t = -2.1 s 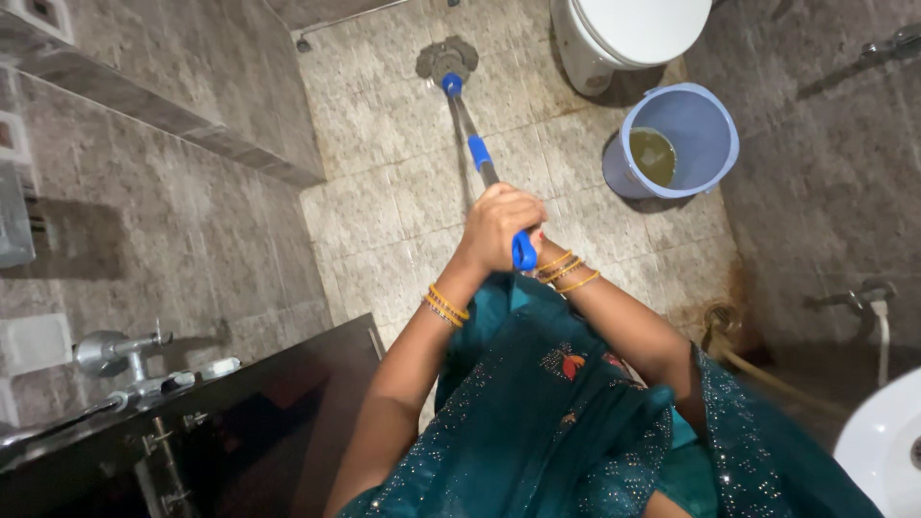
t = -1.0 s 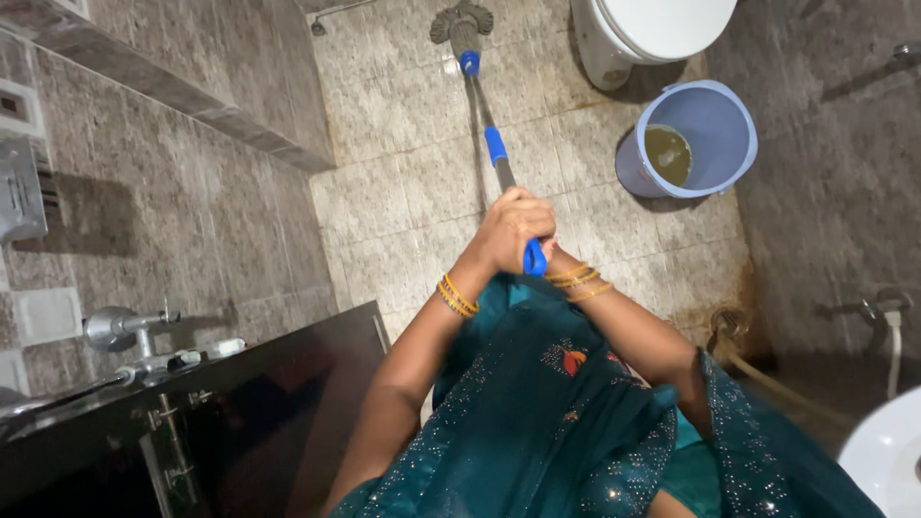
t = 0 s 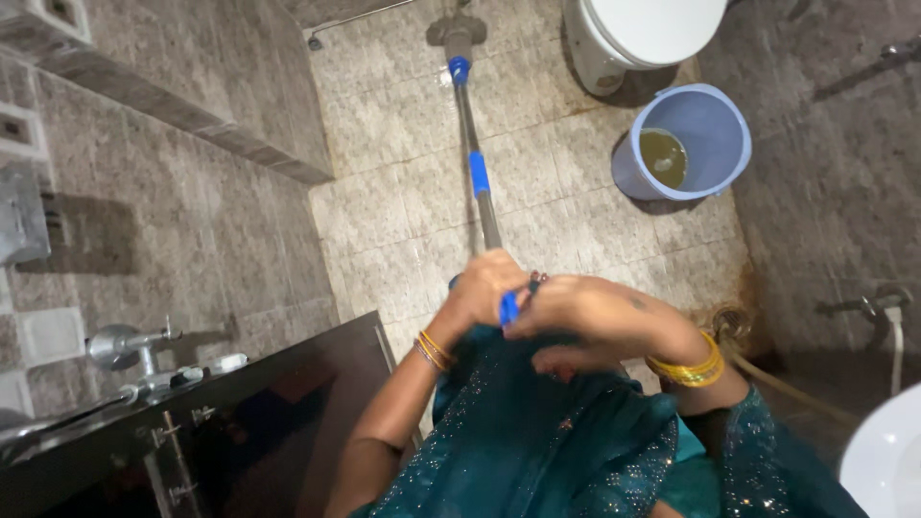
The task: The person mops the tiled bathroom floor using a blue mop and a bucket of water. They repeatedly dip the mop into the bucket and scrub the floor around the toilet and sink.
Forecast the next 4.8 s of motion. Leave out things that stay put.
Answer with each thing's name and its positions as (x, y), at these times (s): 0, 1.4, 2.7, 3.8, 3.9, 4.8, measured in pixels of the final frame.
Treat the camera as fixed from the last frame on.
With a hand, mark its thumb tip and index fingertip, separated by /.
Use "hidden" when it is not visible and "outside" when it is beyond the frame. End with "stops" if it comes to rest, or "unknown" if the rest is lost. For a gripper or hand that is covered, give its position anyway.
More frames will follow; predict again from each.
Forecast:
mop with blue and metal handle: (479, 173) (491, 151) (462, 169) (443, 182) (436, 171) (423, 177)
left hand: (525, 292)/(520, 289) (546, 255)/(535, 244) (519, 257)/(531, 241) (468, 272)/(489, 257) (479, 256)/(496, 243) (481, 252)/(499, 247)
right hand: (554, 366)/(527, 338) (448, 295)/(446, 277) (460, 281)/(467, 258) (437, 308)/(447, 290) (431, 290)/(441, 275) (423, 291)/(435, 282)

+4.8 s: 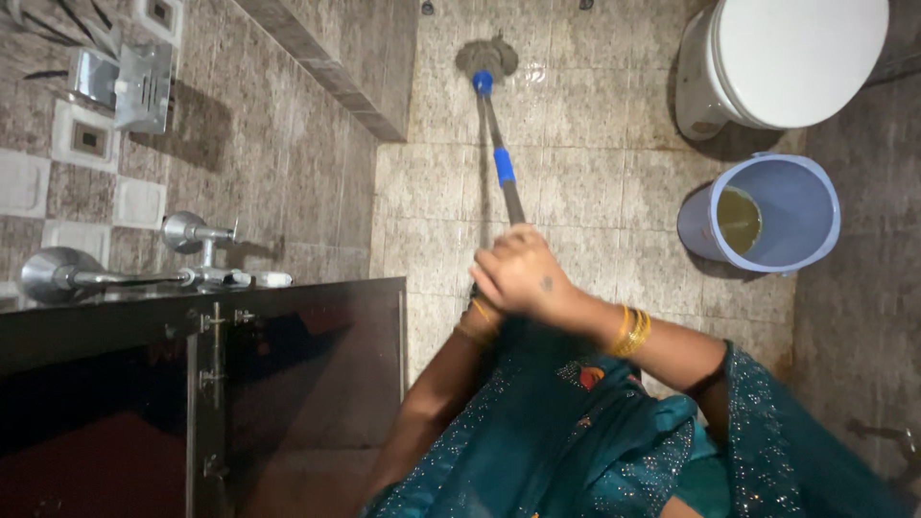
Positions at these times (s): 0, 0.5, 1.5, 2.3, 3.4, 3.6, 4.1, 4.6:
mop with blue and metal handle: (504, 165) (500, 165) (488, 190) (472, 176) (464, 201) (459, 180) (473, 177) (465, 169)
left hand: (533, 254)/(552, 254) (539, 259)/(546, 250) (526, 284)/(538, 273) (528, 263)/(518, 264) (536, 296)/(521, 295) (518, 276)/(508, 274) (525, 271)/(514, 273) (499, 258)/(492, 255)
right hand: (474, 273)/(487, 268) (479, 264)/(494, 258) (474, 306)/(481, 293) (474, 302)/(472, 290) (471, 336)/(466, 333) (459, 310)/(462, 306) (487, 234)/(473, 222) (463, 235)/(473, 226)

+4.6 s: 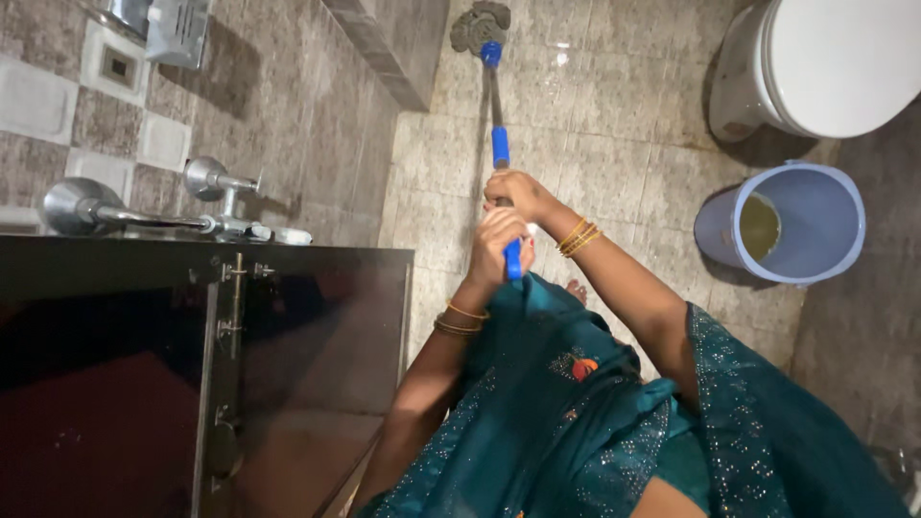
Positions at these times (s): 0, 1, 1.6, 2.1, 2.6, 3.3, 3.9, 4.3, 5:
mop with blue and metal handle: (501, 145) (527, 137) (539, 181) (580, 143) (577, 190) (628, 157) (598, 225) (568, 254) (474, 217)
left hand: (527, 241)/(521, 237) (523, 229)/(521, 227) (526, 276)/(524, 276) (562, 240)/(558, 235) (539, 286)/(531, 288) (595, 239)/(591, 236) (546, 313)/(541, 303) (530, 357)/(525, 349) (438, 317)/(437, 321)
right hand: (488, 214)/(499, 206) (500, 196)/(515, 191) (501, 235)/(518, 236) (536, 191)/(551, 196) (519, 244)/(535, 244) (574, 195)/(591, 201) (548, 248)/(560, 258) (554, 240)/(574, 232) (475, 211)/(475, 199)

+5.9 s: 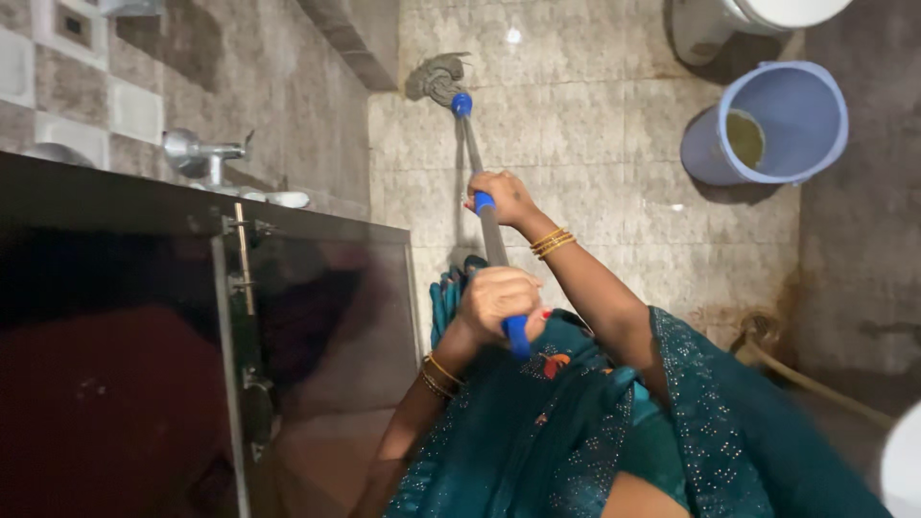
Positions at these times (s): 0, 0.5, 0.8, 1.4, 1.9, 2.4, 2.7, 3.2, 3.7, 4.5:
mop with blue and metal handle: (484, 201) (591, 250) (624, 274) (542, 298) (465, 350) (469, 262) (464, 341) (495, 284) (484, 339) (492, 326)
left hand: (544, 306)/(528, 307) (649, 392)/(623, 385) (640, 410)/(624, 403) (563, 463)/(544, 460) (521, 509)/(497, 504) (520, 361)/(504, 356) (493, 478)/(477, 478) (510, 386)/(500, 385) (513, 475)/(496, 470) (492, 458)/(481, 452)
right hand: (466, 205)/(476, 198) (562, 240)/(571, 235) (596, 256)/(603, 254) (530, 277)/(529, 268) (451, 398)/(466, 394) (465, 293)/(479, 290) (457, 376)/(466, 370) (477, 317)/(492, 311) (467, 372)/(482, 373) (466, 360)/(482, 361)

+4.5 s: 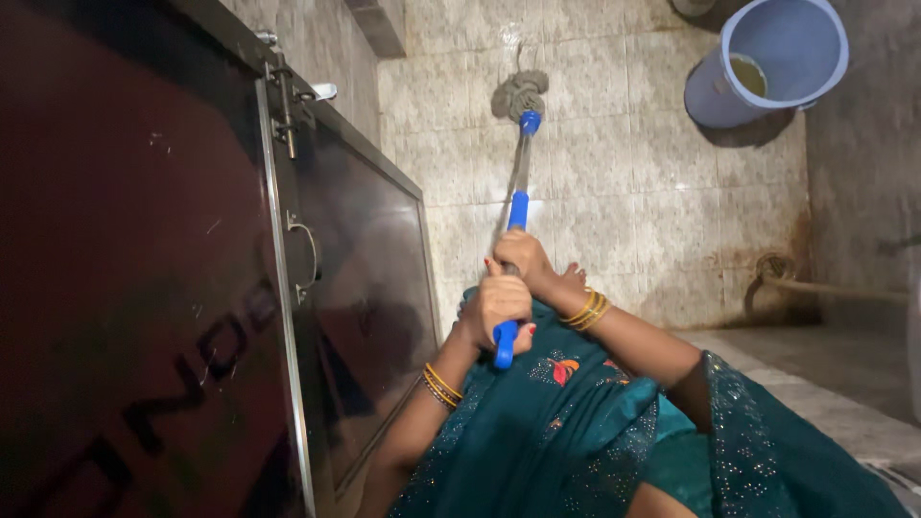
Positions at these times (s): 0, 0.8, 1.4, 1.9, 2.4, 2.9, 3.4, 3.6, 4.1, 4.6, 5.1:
mop with blue and metal handle: (518, 210) (527, 180) (538, 133) (567, 158) (559, 127) (579, 99) (601, 143) (611, 121) (621, 139) (615, 111) (637, 152)
left hand: (527, 327)/(516, 319) (547, 291)/(551, 285) (563, 222)/(553, 220) (589, 258)/(568, 256) (544, 218)/(565, 219) (603, 173)/(598, 169) (621, 234)/(636, 220) (629, 195)/(639, 183) (646, 264)/(672, 252) (642, 215)/(653, 205) (671, 275)/(690, 265)
right hand: (491, 263)/(508, 262) (499, 227)/(516, 230) (522, 196)/(522, 189) (541, 247)/(538, 224) (512, 205)/(518, 199) (536, 175)/(545, 172) (541, 218)/(552, 216) (556, 183)/(564, 184) (573, 208)/(587, 207) (573, 174)/(584, 173) (586, 208)/(596, 212)

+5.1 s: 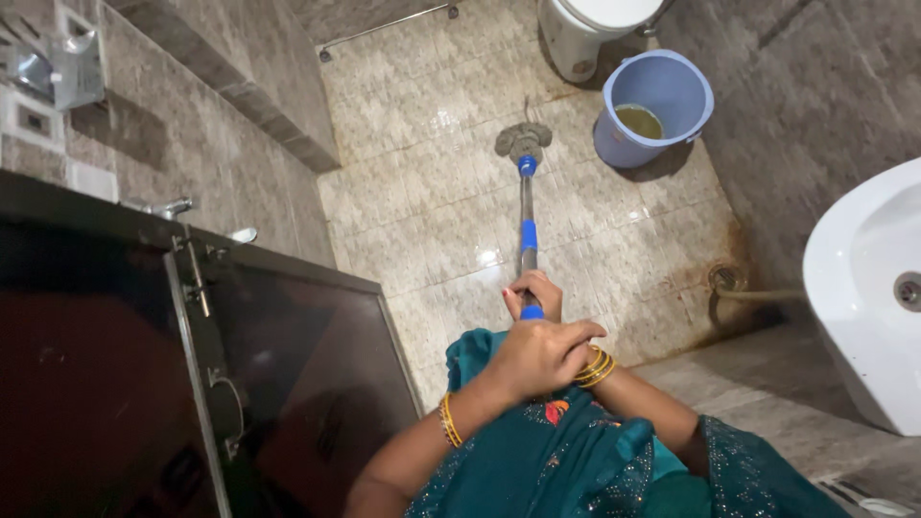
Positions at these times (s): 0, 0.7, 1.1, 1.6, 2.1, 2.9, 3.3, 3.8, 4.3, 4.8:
mop with blue and metal handle: (528, 235) (521, 230) (522, 224) (521, 258) (521, 246) (506, 314) (515, 278) (522, 327) (530, 304) (527, 331)
left hand: (582, 341)/(596, 329) (581, 352)/(587, 337) (584, 329)/(593, 316) (571, 374)/(580, 362) (530, 325)/(536, 314) (548, 430)/(558, 419) (534, 369)/(539, 360) (545, 438)/(555, 426) (542, 395)/(552, 384) (565, 450)/(576, 441)
right hand: (503, 288)/(513, 291) (498, 290)/(506, 291) (508, 278)/(516, 278) (495, 320)/(504, 318) (488, 295)/(498, 292) (484, 361)/(495, 366) (482, 328)/(490, 327) (491, 367)/(502, 372) (491, 344)/(502, 345) (502, 367)/(510, 374)

